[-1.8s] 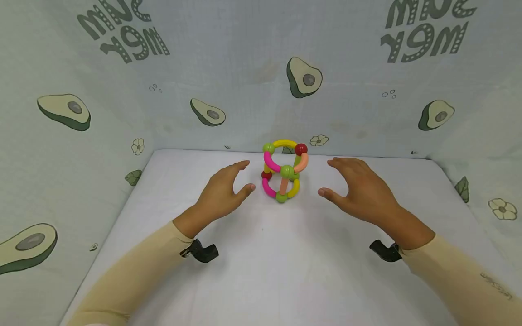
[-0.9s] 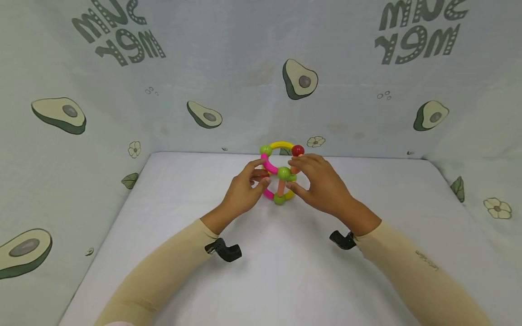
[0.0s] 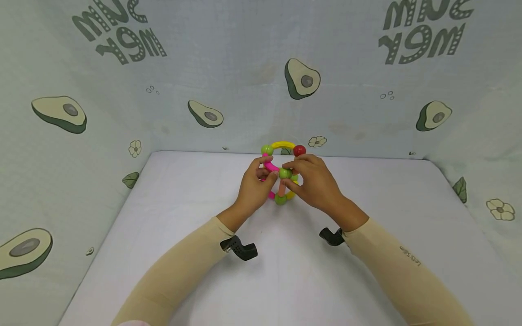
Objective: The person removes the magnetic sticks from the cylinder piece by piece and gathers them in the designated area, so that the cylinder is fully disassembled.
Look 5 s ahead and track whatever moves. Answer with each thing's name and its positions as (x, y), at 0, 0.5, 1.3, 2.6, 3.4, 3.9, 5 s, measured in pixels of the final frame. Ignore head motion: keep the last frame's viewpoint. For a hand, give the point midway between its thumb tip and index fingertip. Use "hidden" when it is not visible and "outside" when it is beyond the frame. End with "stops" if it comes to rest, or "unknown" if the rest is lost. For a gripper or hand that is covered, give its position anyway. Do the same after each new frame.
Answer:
left hand: (285, 166) (285, 167) (276, 166) (269, 177) (271, 182) (274, 182) (272, 187)
right hand: (293, 177) (293, 177) (293, 176) (294, 177) (312, 186) (300, 197) (300, 194)

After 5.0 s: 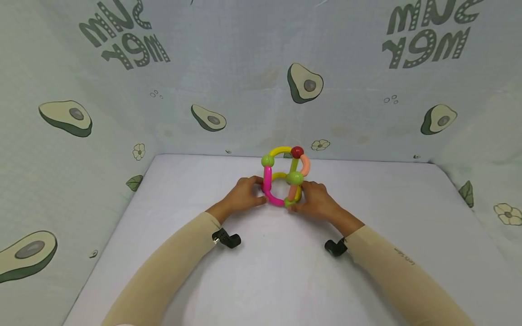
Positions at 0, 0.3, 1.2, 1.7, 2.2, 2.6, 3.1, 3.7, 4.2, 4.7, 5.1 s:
pink curved magnetic stick: (268, 178) (270, 181) (278, 186) (285, 188) (294, 188) (300, 186) (303, 184) (304, 184) (305, 186) (305, 193) (303, 194)
yellow curved magnetic stick: (280, 150) (278, 151) (273, 155) (269, 159) (268, 164) (269, 168) (270, 171) (268, 166) stops
green magnetic ball: (268, 161) (268, 163) (269, 171) (272, 174) (276, 178) (282, 180) (288, 180) stops
yellow straight magnetic stick: hidden hidden (267, 185) (271, 189) (275, 192) (280, 194) (285, 195) stops
left hand: (275, 191) (274, 193) (274, 202) (276, 206) (280, 212) (285, 216) (290, 216) (299, 185) (304, 184) stops
right hand: (303, 198) (305, 197) (310, 199) (314, 194) (315, 190) (316, 188) (316, 188) (318, 184) (319, 186) (316, 195) (310, 197)

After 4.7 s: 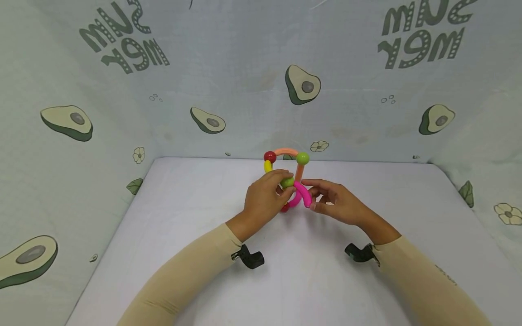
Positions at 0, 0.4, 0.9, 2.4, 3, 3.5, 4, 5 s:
pink curved magnetic stick: (304, 193) (303, 194) (301, 194) (341, 199) (349, 203) (356, 209) stops
left hand: (304, 183) (304, 183) (304, 182) (300, 183) (299, 183) (300, 183) (300, 183) (286, 179)
right hand: (316, 195) (310, 197) (307, 197) (349, 201) (357, 205) (362, 211) (363, 214) (330, 189)

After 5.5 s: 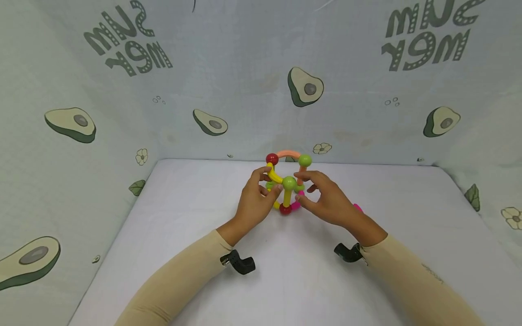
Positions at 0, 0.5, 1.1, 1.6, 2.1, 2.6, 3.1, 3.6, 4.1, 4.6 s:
left hand: (286, 178) (288, 176) (283, 175) (280, 180) (277, 185) (274, 185) (296, 203) stops

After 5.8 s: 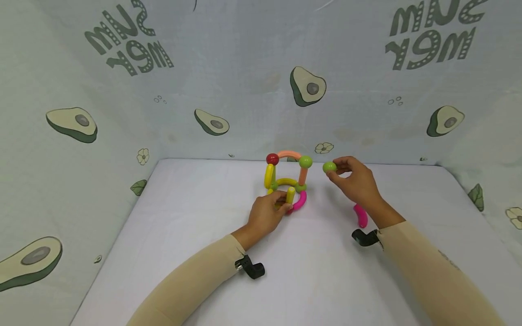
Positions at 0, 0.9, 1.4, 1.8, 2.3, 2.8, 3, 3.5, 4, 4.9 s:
right hand: (342, 168) (341, 168) (343, 172) (343, 173) (344, 171) (314, 188) (303, 192) stops

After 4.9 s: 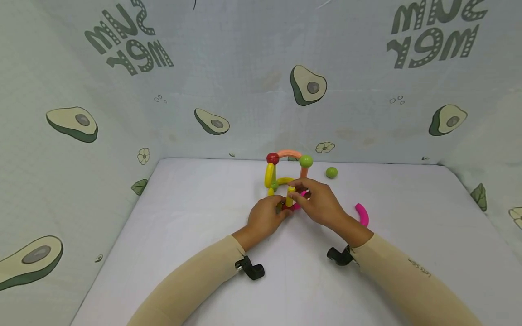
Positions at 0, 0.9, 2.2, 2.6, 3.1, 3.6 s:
yellow straight magnetic stick: (290, 197) (294, 194) (330, 195) (341, 196) (354, 198) (366, 202)
right hand: (300, 192) (310, 186) (354, 200) (368, 200) (379, 202) (391, 205)

